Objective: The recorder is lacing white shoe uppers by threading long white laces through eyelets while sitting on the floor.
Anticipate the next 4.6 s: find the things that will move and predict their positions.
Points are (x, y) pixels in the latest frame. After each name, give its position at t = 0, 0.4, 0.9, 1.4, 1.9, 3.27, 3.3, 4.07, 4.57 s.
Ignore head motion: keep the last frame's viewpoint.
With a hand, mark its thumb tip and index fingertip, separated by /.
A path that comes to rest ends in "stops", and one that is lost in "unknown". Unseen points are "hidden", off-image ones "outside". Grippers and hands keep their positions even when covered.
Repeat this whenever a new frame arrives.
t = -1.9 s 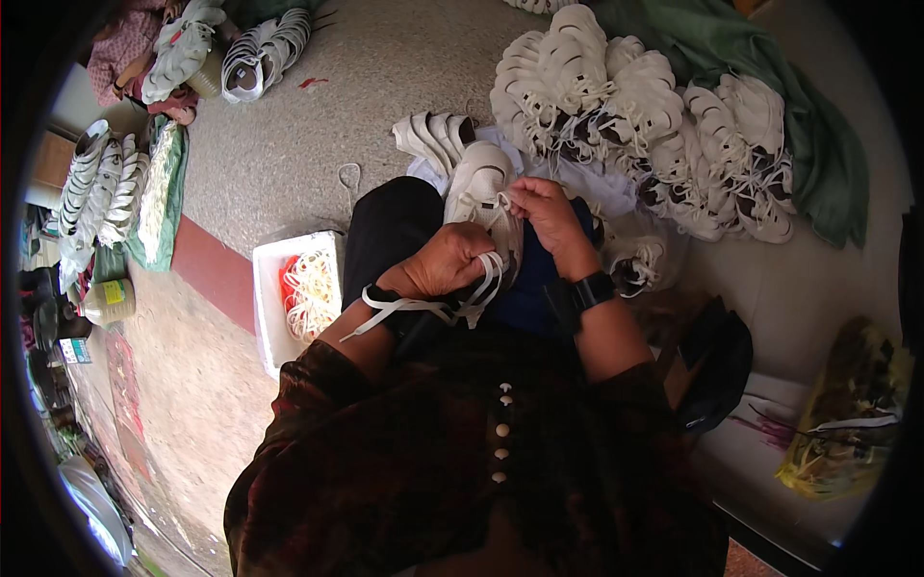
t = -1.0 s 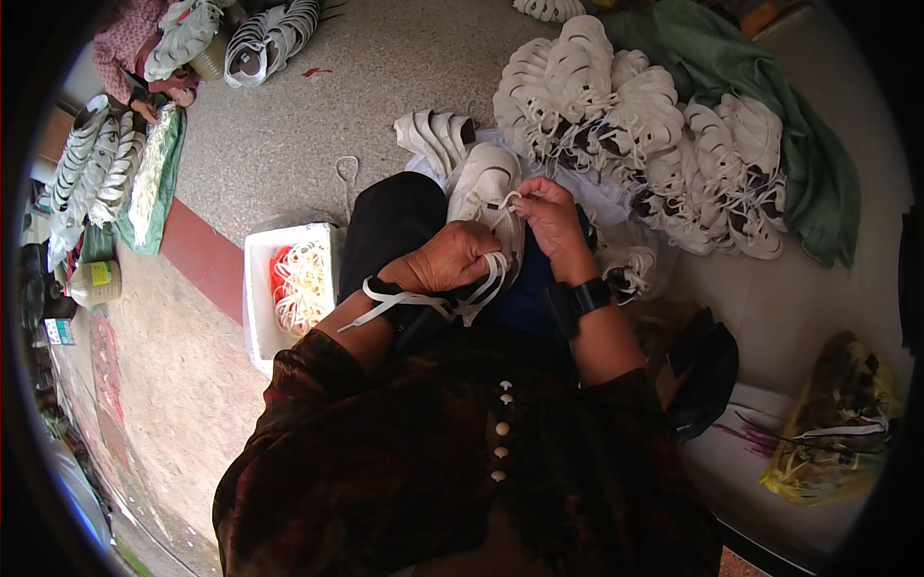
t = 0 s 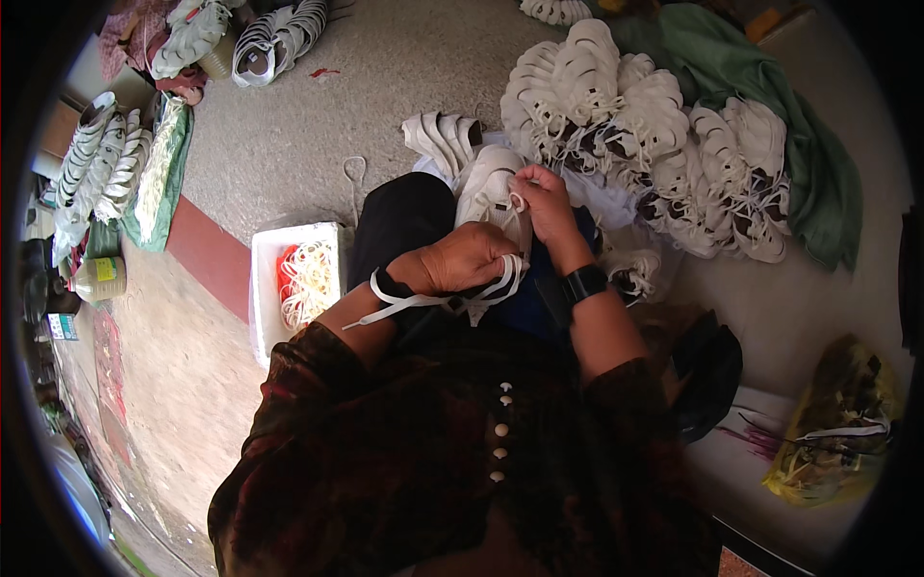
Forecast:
long white shoelace: (510, 268) (533, 323) (521, 336) (535, 342) (511, 265) (500, 212) (500, 211) (502, 218) (493, 212)
left hand: (514, 262)/(507, 261) (544, 320)/(531, 324) (543, 338)/(520, 329) (550, 344)/(536, 334) (547, 342)/(540, 338) (466, 206)/(463, 207) (462, 209)/(459, 210) (189, 289)/(188, 294) (356, 240)/(349, 245)
right hand: (510, 184)/(516, 181) (495, 182)/(506, 183) (501, 183)/(512, 190) (521, 233)/(528, 241) (512, 252)/(514, 250) (537, 229)/(531, 223) (540, 229)/(534, 224) (790, 289)/(789, 293) (593, 253)/(599, 259)

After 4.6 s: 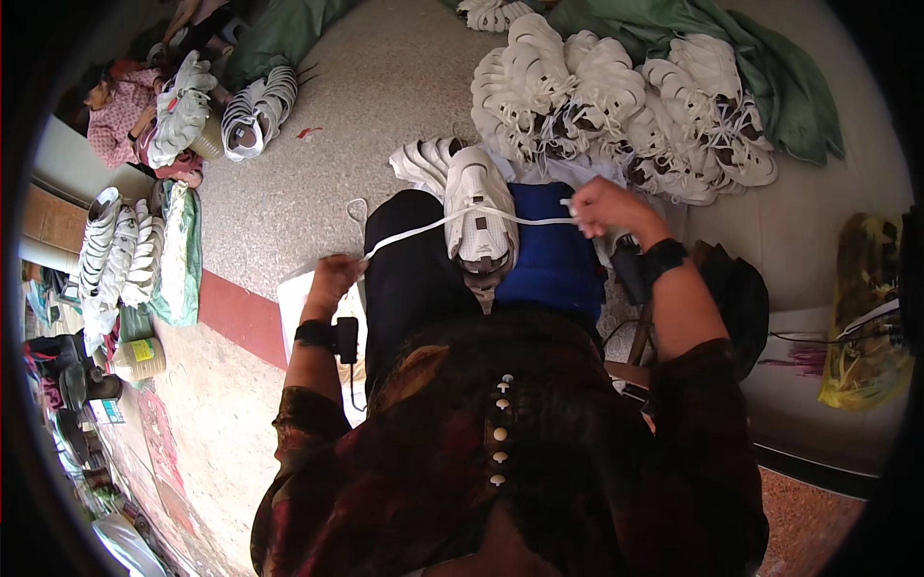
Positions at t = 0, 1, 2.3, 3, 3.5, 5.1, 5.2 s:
long white shoelace: (476, 209) (470, 207) (463, 203) (467, 204) (467, 202) (517, 223) (519, 222)
left hand: (365, 267)/(361, 274) (454, 220)/(450, 224) (451, 251)/(449, 250) (458, 199)/(452, 201) (456, 206)/(449, 210) (485, 220)/(468, 213) (478, 214)/(470, 209)
right hand: (577, 219)/(585, 223) (490, 203)/(498, 205) (485, 214)/(485, 211) (478, 223)/(473, 212) (484, 215)/(469, 207) (563, 191)/(560, 204) (565, 193)/(568, 204)

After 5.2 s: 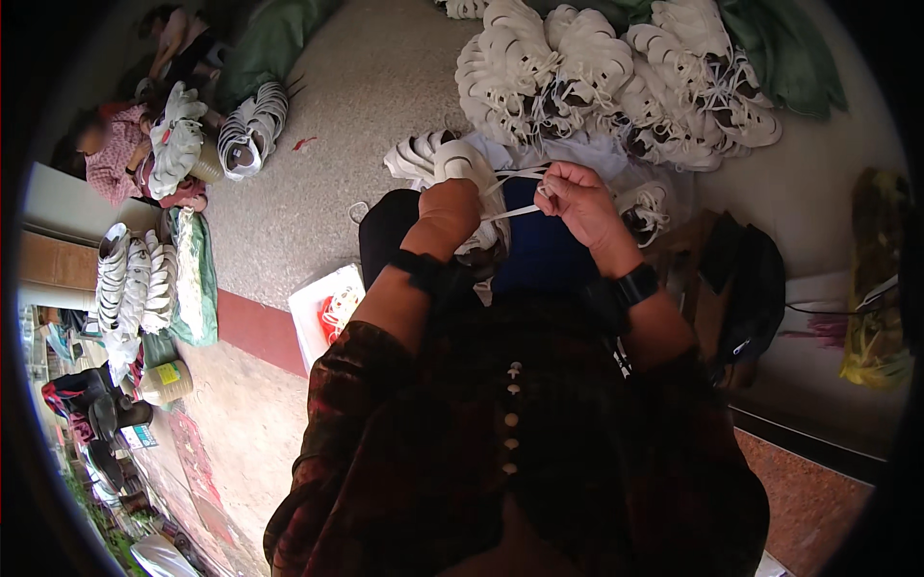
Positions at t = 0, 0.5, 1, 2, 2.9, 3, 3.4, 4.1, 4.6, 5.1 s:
long white shoelace: (510, 212) (465, 211) (468, 196) (467, 195) (465, 202) stops
left hand: (470, 207)/(461, 204) (280, 312)/(279, 305) (448, 190)/(434, 202) (445, 200)/(444, 201) (435, 208)/(427, 212) (425, 202)/(417, 208) (424, 195)/(419, 196) (450, 222)/(442, 224) (393, 245)/(392, 240) (462, 227)/(455, 214)
right hand: (551, 178)/(554, 189) (632, 183)/(639, 181) (483, 184)/(489, 190) (484, 187)/(488, 197) (486, 199)/(505, 208) (484, 200)/(501, 210) (506, 197)/(505, 194) (605, 197)/(604, 195) (589, 207)/(588, 198) (487, 230)/(476, 209)

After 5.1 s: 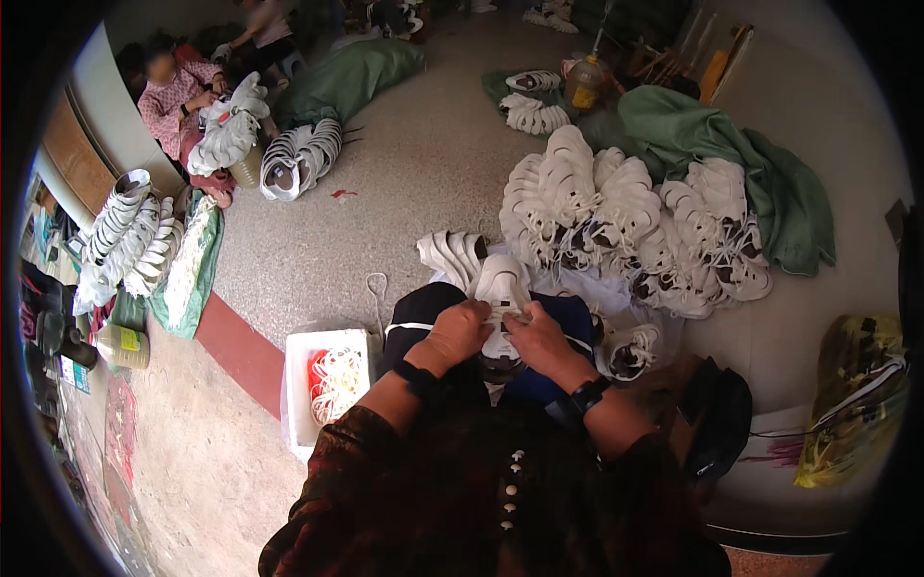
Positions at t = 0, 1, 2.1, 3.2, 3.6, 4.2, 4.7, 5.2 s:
white shoe upper: (501, 310) (498, 311) (498, 311) (497, 310) (498, 312) (494, 300) (496, 291) (493, 300)
long white shoelace: (501, 309) (494, 308) (496, 313) (496, 305) (497, 306) (491, 305) stops
left hand: (488, 327)/(485, 315) (381, 315)/(383, 315) (424, 337)/(420, 341) (475, 310)/(468, 315) (474, 307)/(470, 317) (481, 308)/(471, 312) (478, 311)/(473, 304) (474, 308)/(479, 304)
right hand: (510, 335)/(506, 315) (598, 306)/(598, 306) (560, 341)/(565, 344) (514, 309)/(523, 310) (518, 322)/(523, 318) (494, 316)/(494, 317) stops

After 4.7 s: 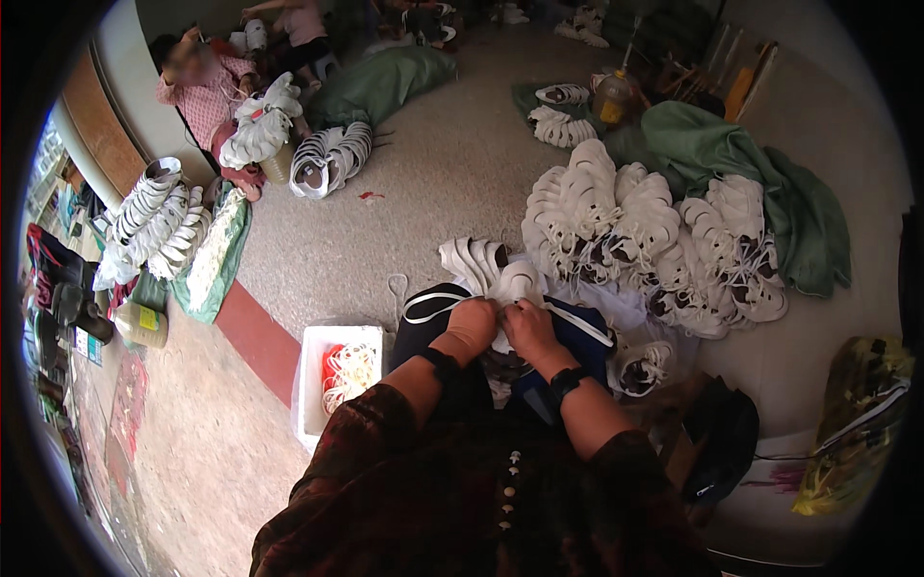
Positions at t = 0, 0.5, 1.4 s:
long white shoelace: (504, 303) (504, 310) (531, 324)
left hand: (494, 319)/(490, 312) (490, 316)/(495, 312) (517, 322)/(519, 309)
right hand: (507, 320)/(510, 317) (505, 320)/(511, 319) (549, 333)/(549, 334)

